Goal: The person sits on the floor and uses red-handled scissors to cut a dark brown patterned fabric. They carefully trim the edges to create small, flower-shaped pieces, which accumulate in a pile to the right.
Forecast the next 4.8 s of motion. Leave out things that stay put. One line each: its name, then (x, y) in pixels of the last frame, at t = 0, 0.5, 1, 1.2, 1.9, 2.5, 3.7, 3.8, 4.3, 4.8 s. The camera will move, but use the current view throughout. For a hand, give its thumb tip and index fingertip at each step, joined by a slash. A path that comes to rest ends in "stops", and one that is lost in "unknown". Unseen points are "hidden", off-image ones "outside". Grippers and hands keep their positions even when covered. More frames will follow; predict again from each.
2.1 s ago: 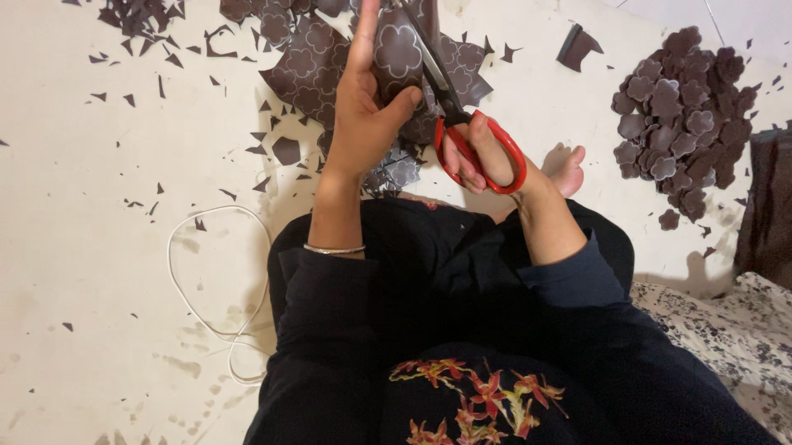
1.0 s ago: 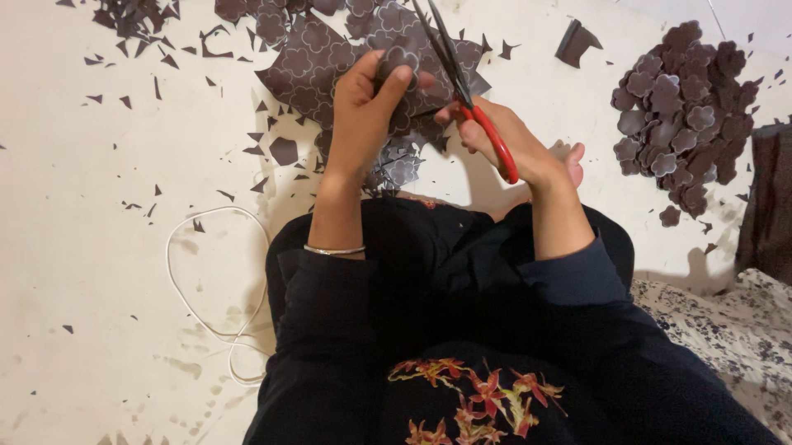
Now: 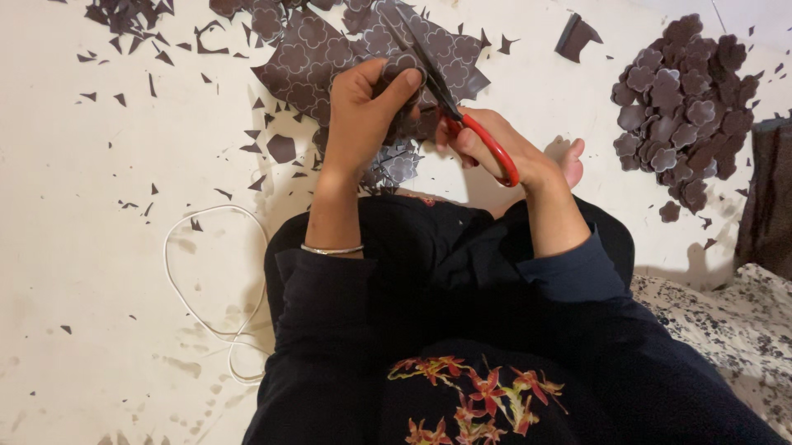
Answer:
red-handled scissors: (455, 115) (457, 114) (460, 116) (462, 113) (497, 67) (445, 105) (440, 111) (440, 112) (442, 110) (448, 107)
small brown fabric flower piece: (401, 73) (397, 74) (396, 79) (398, 81) (409, 73) (380, 55) (394, 60) stops
left hand: (414, 74)/(412, 92) (413, 75)/(409, 93) (413, 80)/(406, 99) (411, 81)/(409, 96) (412, 77)/(407, 66) (384, 59)/(373, 45) (404, 62)/(386, 48) stops
right hand: (473, 137)/(453, 151) (478, 133)/(477, 155) (467, 125)/(481, 159) (471, 125)/(479, 156) (457, 90)/(458, 95) (438, 125)/(420, 120) (442, 142)/(422, 140) (459, 138)/(423, 143) (466, 139)/(437, 145) (469, 136)/(449, 142)

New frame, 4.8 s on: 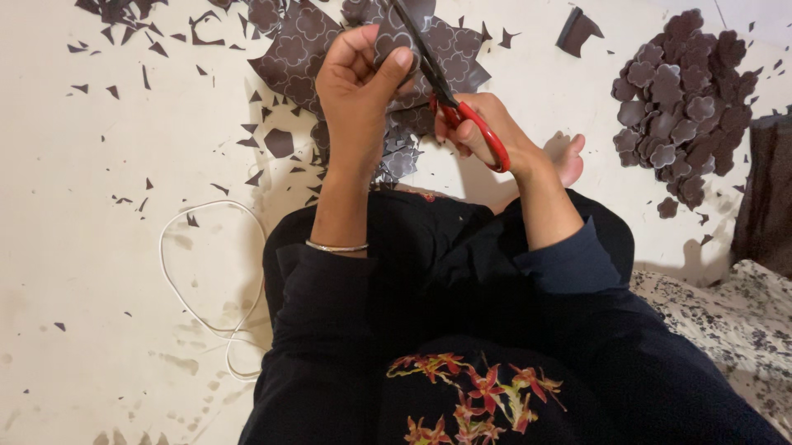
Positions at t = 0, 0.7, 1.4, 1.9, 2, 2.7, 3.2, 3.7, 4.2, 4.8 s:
red-handled scissors: (449, 101) (460, 100) (472, 100) (462, 106) (461, 106) (460, 106) (462, 104) (462, 104) (446, 107) (436, 106)
left hand: (402, 51)/(392, 38) (403, 53)/(395, 33) (404, 60)/(391, 34) (403, 66)/(388, 46) (402, 65)/(381, 46) (401, 60)/(372, 46) (398, 59)/(366, 37) (390, 54)/(362, 24) stops
right hand: (471, 131)/(449, 137) (473, 127)/(459, 133) (489, 131)/(479, 138) (478, 140)/(448, 135) (476, 139)/(447, 135) (467, 126)/(456, 140) (474, 129)/(461, 138) (478, 131)/(463, 143) (470, 133)/(449, 154) (454, 132)/(438, 151)

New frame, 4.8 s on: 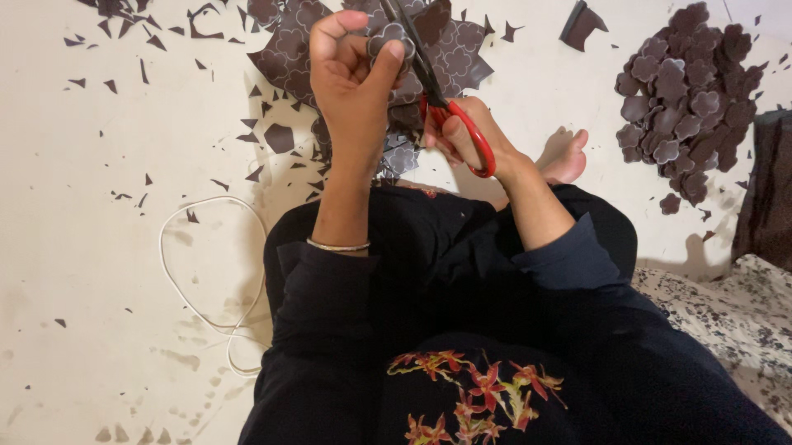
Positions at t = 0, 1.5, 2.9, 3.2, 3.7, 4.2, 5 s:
red-handled scissors: (436, 99) (451, 102) (480, 62) (488, 54) (448, 86) (437, 100) (435, 100)
small brown fabric flower piece: (390, 44) (388, 58) (429, 60) (426, 69) (384, 40) stops
left hand: (394, 46)/(363, 18) (393, 56)/(371, 21) (411, 66)/(413, 39) (431, 88)/(431, 56) (397, 49)/(384, 36) (395, 44)/(379, 33) (398, 42)/(383, 33)
right hand: (454, 125)/(439, 145) (492, 109)/(433, 147) (443, 84)/(451, 90) (451, 82)/(454, 90) (435, 102)/(425, 112) (439, 123)/(419, 123) (450, 124)/(419, 131)

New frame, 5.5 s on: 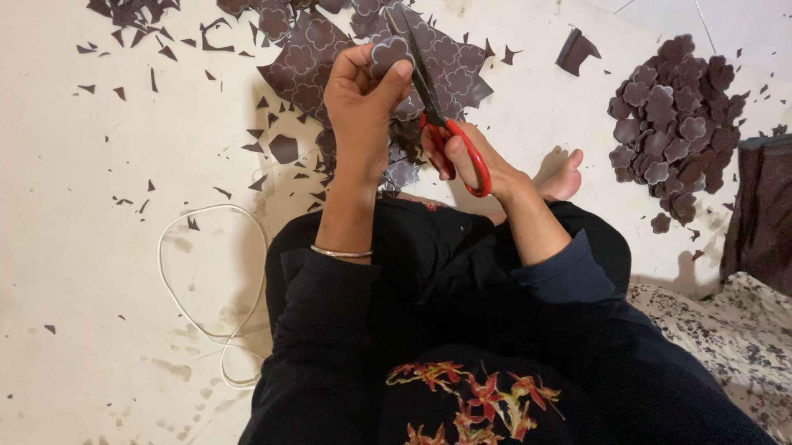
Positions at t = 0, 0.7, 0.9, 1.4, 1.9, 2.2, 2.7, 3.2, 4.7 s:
red-handled scissors: (437, 119) (437, 119) (437, 119) (437, 119) (489, 79) (503, 74) (463, 98) (448, 117) (461, 97)
small brown fabric flower piece: (390, 54) (387, 53) (387, 54) (388, 55) (435, 95) (449, 93) (402, 73) (399, 66) (422, 83)
left hand: (402, 64)/(387, 54) (399, 63)/(383, 52) (399, 64)/(383, 52) (400, 65)/(384, 54) (432, 110)/(434, 79) (429, 82)/(435, 75) (405, 70)/(402, 61) (412, 67)/(406, 58) (414, 71)/(423, 63)
right hand: (460, 142)/(438, 157) (462, 142)/(450, 161) (461, 142)/(450, 161) (459, 138)/(456, 162) (454, 105)/(453, 102) (462, 100)/(465, 109) (456, 113)/(434, 116) (449, 140)/(425, 135) (456, 123)/(438, 118)

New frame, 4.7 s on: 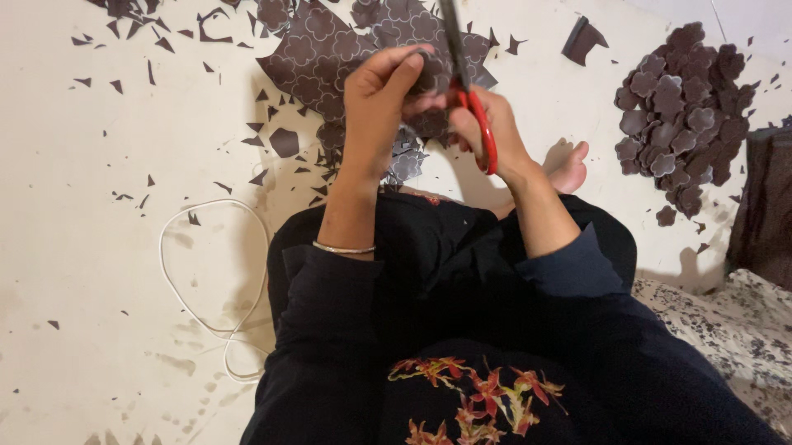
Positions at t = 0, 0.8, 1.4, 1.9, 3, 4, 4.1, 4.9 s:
red-handled scissors: (463, 87) (521, 59) (516, 62) (494, 71) (460, 104) (469, 105) (469, 105) (479, 107)
small brown fabric flower piece: (423, 72) (451, 83) (446, 81) (428, 78) (410, 55) (410, 55) (410, 55) (412, 62)
left hand: (414, 60)/(424, 51) (433, 79)/(438, 73) (436, 77)/(438, 66) (428, 69)/(426, 63) (422, 61)/(412, 45) (421, 64)/(410, 39) (421, 65)/(409, 40) (423, 71)/(411, 44)
right hand: (458, 114)/(440, 108) (484, 82)/(475, 73) (477, 84)/(471, 79) (473, 92)/(458, 98) (478, 130)/(444, 141) (501, 125)/(481, 147) (503, 126)/(484, 147) (503, 132)/(495, 150)

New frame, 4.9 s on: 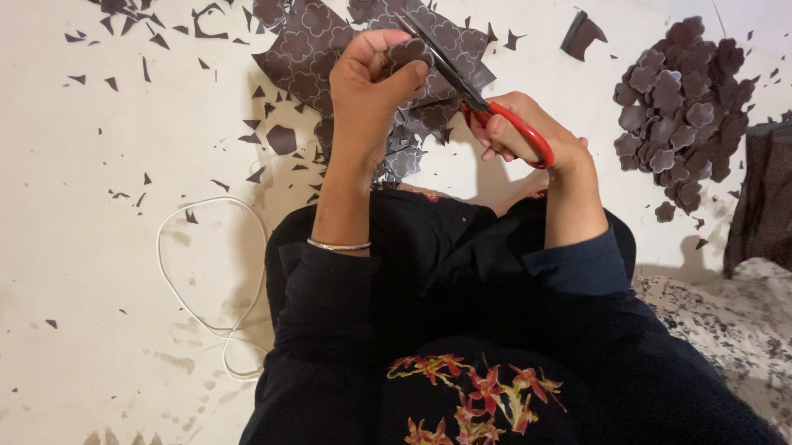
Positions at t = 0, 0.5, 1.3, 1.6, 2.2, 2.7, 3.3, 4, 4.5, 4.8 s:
red-handled scissors: (478, 103) (486, 97) (481, 103) (481, 104) (484, 102) (496, 63) (500, 54) (498, 49) (496, 36) (477, 33)
small brown fabric flower piece: (410, 57) (415, 61) (419, 64) (419, 65) (417, 68) (394, 88) hidden hidden hidden hidden
brown flower-patterned fabric sheet: (439, 57) (439, 57) (439, 57) (439, 57) (439, 57) (439, 57) (439, 57) (442, 74) (482, 97) (447, 109)
left hand: (421, 66)/(409, 38) (426, 73)/(420, 50) (429, 78)/(426, 57) (428, 79)/(426, 60) (425, 82)/(425, 57) (393, 70)/(394, 69) (390, 92)/(359, 30) (405, 59)/(385, 48) (392, 78)/(391, 66) (367, 44)/(355, 32)
right hand: (502, 127)/(494, 145) (484, 125)/(476, 126) (492, 135)/(471, 138) (498, 131)/(470, 142) (511, 114)/(487, 146) (481, 79)/(485, 101) (481, 73)/(491, 96) (474, 65)/(494, 97) (461, 64)/(472, 78) (442, 55)/(458, 69)

